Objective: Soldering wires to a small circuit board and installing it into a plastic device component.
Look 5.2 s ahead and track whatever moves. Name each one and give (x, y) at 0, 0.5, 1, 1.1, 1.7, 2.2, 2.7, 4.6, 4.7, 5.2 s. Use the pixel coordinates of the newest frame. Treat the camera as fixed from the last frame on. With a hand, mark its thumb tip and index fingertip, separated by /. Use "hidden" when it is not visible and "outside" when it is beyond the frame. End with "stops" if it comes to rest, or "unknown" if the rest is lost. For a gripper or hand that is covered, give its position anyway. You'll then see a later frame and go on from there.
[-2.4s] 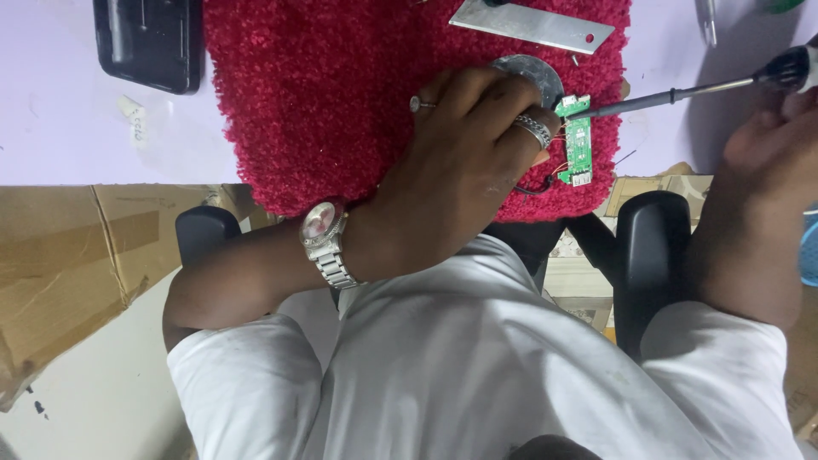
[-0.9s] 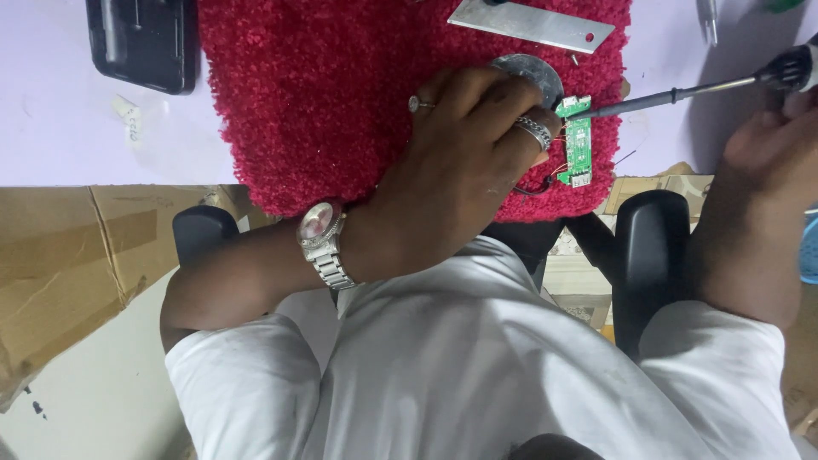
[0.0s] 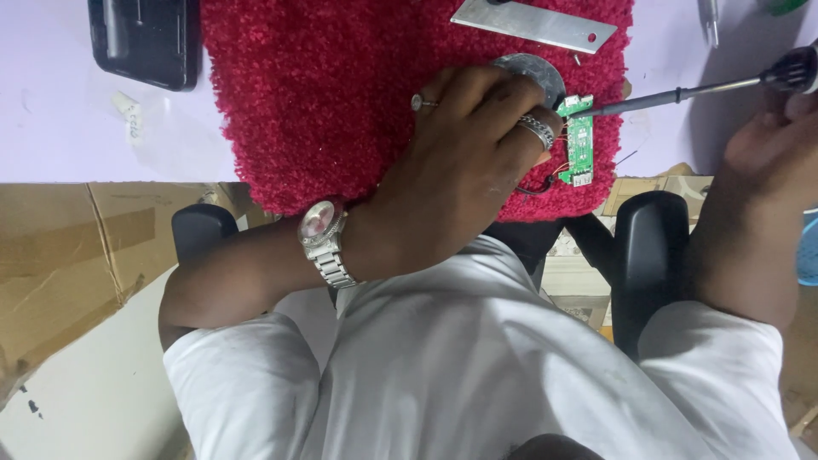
soldering iron: (773, 77) (776, 74) (771, 77) (773, 76) (774, 77) (780, 79) (789, 77) outside outside outside
green circuit board with black cables: (579, 139) (579, 140) (577, 142) (578, 140) (579, 139) (579, 141) (576, 140) (561, 141) stops
left hand: (525, 139)/(539, 138) (531, 135)/(541, 137) (529, 137)/(541, 134) (528, 137)/(543, 132) (525, 135)/(543, 131) (521, 133)/(531, 143) (519, 134)/(530, 146) (500, 151)/(560, 77) (511, 149)/(557, 78) (505, 149)/(558, 90)
right hand: (802, 100)/(801, 120) (802, 99)/(807, 119) (794, 94)/(801, 112) (805, 92)/(801, 106) (797, 98)/(802, 117) (808, 101)/(810, 125) outside/(817, 122) outside/(812, 50) outside (724, 111)/(719, 96)

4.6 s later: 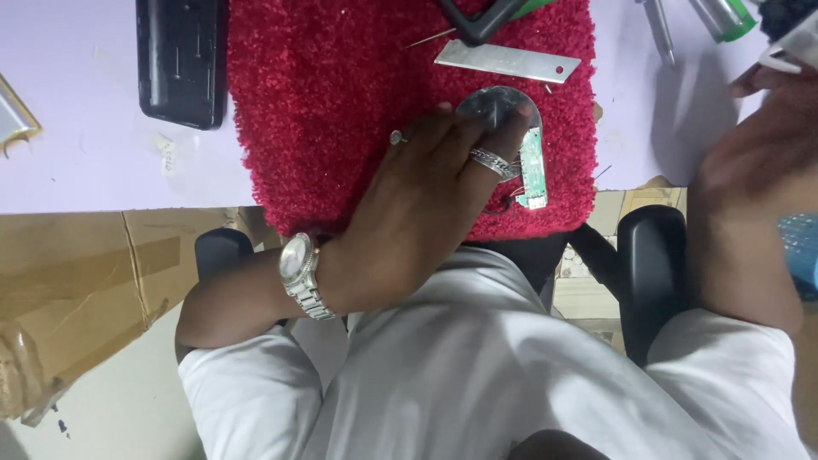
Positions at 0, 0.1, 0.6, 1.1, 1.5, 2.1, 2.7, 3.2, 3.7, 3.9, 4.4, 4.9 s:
soldering iron: (795, 32) (798, 34) (783, 95) (710, 81) (719, 91) (747, 101) (755, 87) (734, 103) (765, 120) (771, 122) (781, 133) (749, 136)
green circuit board with black cables: (533, 166) (534, 168) (532, 169) (585, 176) (591, 186) (602, 187) (601, 188) (607, 202) (613, 220) (611, 216) (616, 223) (579, 215)
left hand: (483, 177)/(525, 113) (492, 174)/(521, 114) (488, 174)/(525, 123) (538, 209)/(560, 143) (536, 209)/(557, 144) (541, 207)/(559, 142) (539, 216)/(543, 153) (546, 232)/(562, 175) (548, 240)/(545, 218) (549, 244)/(555, 218) (554, 265)/(570, 198) (543, 266)/(527, 228)
right hand: outside/(775, 77) outside/(785, 72) (682, 135)/(672, 123) (600, 176)/(659, 132) (611, 172)/(688, 147) (619, 171)/(714, 159) (617, 159)/(650, 168) (614, 175)/(710, 171) (621, 184)/(737, 203) (623, 183)/(748, 210) (634, 207)/(754, 224) (676, 237)/(682, 200)

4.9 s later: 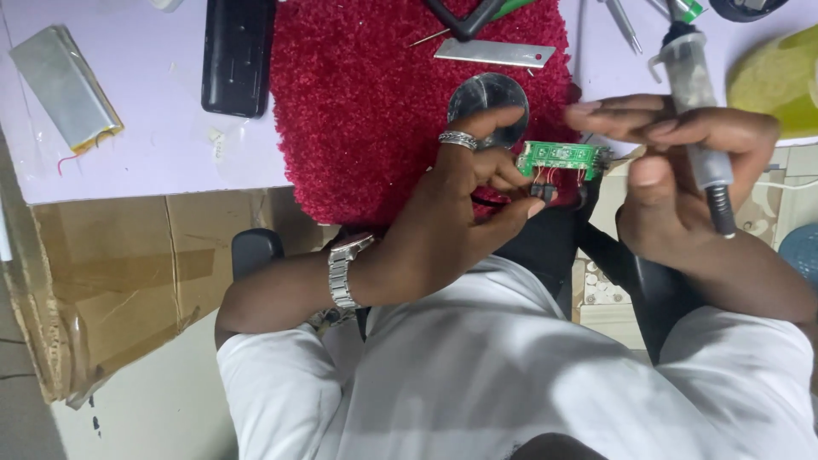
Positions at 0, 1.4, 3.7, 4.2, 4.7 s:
green circuit board with black cables: (561, 157) (588, 286) hidden hidden (687, 55)
black plastic device casing: (238, 45) (238, 45) (278, 15) (329, 69) (384, 74)
left hand: (534, 208)/(518, 175) (541, 302)/(536, 276) (336, 43)/outside (298, 94)/outside (365, 110)/(370, 24)

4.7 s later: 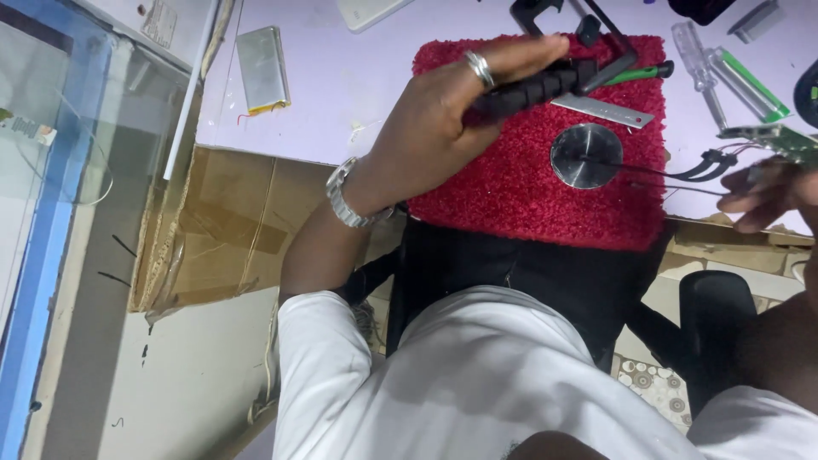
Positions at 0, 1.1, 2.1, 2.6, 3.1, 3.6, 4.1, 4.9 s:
green circuit board with black cables: (773, 138) (729, 100) (658, 133) (719, 116) (722, 64) (700, 69) (692, 86) (617, 156)
black plastic device casing: (527, 92) (552, 101) (522, 93) (532, 110) (564, 155) (567, 169) (561, 166) (557, 186)
left hand: (504, 115)/(549, 43) (550, 127)/(572, 54) (559, 82)/(599, 82) (567, 115)/(528, 41) (585, 219)/(570, 70) (584, 226)/(581, 99) (580, 224)/(572, 91) (582, 234)/(576, 98)
right hand: (811, 242)/(758, 211) (775, 124)/(774, 94) (703, 142)/(706, 127) (803, 78)/(777, 92) (724, 91)/(782, 67) (732, 90)/(764, 63) (735, 140)/(732, 126) (659, 172)/(655, 181)

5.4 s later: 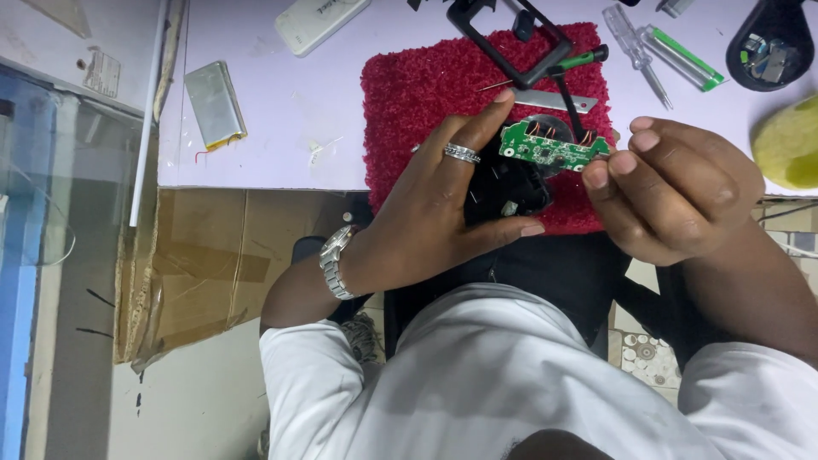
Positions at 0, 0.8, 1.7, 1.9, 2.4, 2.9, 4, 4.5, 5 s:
green circuit board with black cables: (553, 149) (541, 137) (525, 121) (520, 122) (522, 129) (527, 128) (537, 209) (518, 216) (525, 188)
black plastic device casing: (506, 187) (499, 167) (475, 178) (473, 178) (472, 170) (489, 171) (451, 118) (478, 140) (518, 166)
left hand: (538, 230)/(503, 102) (527, 222)/(475, 82) (489, 149)/(483, 98) (482, 137)/(486, 100) (481, 130)/(486, 109) (492, 143)/(494, 108) (486, 218)/(492, 206) (479, 170)/(467, 168) (507, 155)/(465, 113)
right hand: (598, 157)/(592, 164) (576, 145)/(576, 155) (565, 127)/(560, 145) (552, 135)/(562, 159) (584, 139)/(608, 80) (555, 133)/(563, 115) (581, 170)/(585, 172) (571, 180)/(590, 172) (580, 171)/(596, 170)

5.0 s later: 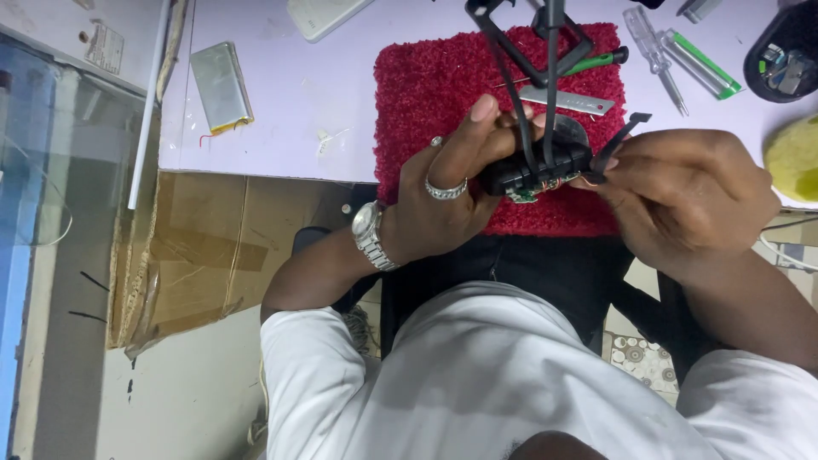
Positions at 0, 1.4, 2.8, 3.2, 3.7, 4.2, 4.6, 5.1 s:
green circuit board with black cables: (539, 189) (566, 120) (559, 182) (591, 175) (612, 108) (536, 157) (530, 141) (543, 151)
black plastic device casing: (534, 166) (532, 137) (498, 222) (502, 222) (498, 210) (473, 184) (471, 182) (508, 199)
left hand: (521, 154)/(487, 110) (534, 161)/(536, 106) (540, 171)/(538, 139) (538, 195)/(535, 154) (513, 167)/(529, 143) (476, 144)/(500, 116) (479, 153)/(494, 104) (508, 128)/(538, 113)
right hand: (595, 174)/(612, 175) (560, 123)/(589, 110) (560, 205)/(557, 126) (594, 167)/(614, 146) (636, 135)/(663, 120) (554, 193)/(590, 173) (552, 162)/(584, 133) (549, 182)/(610, 154)

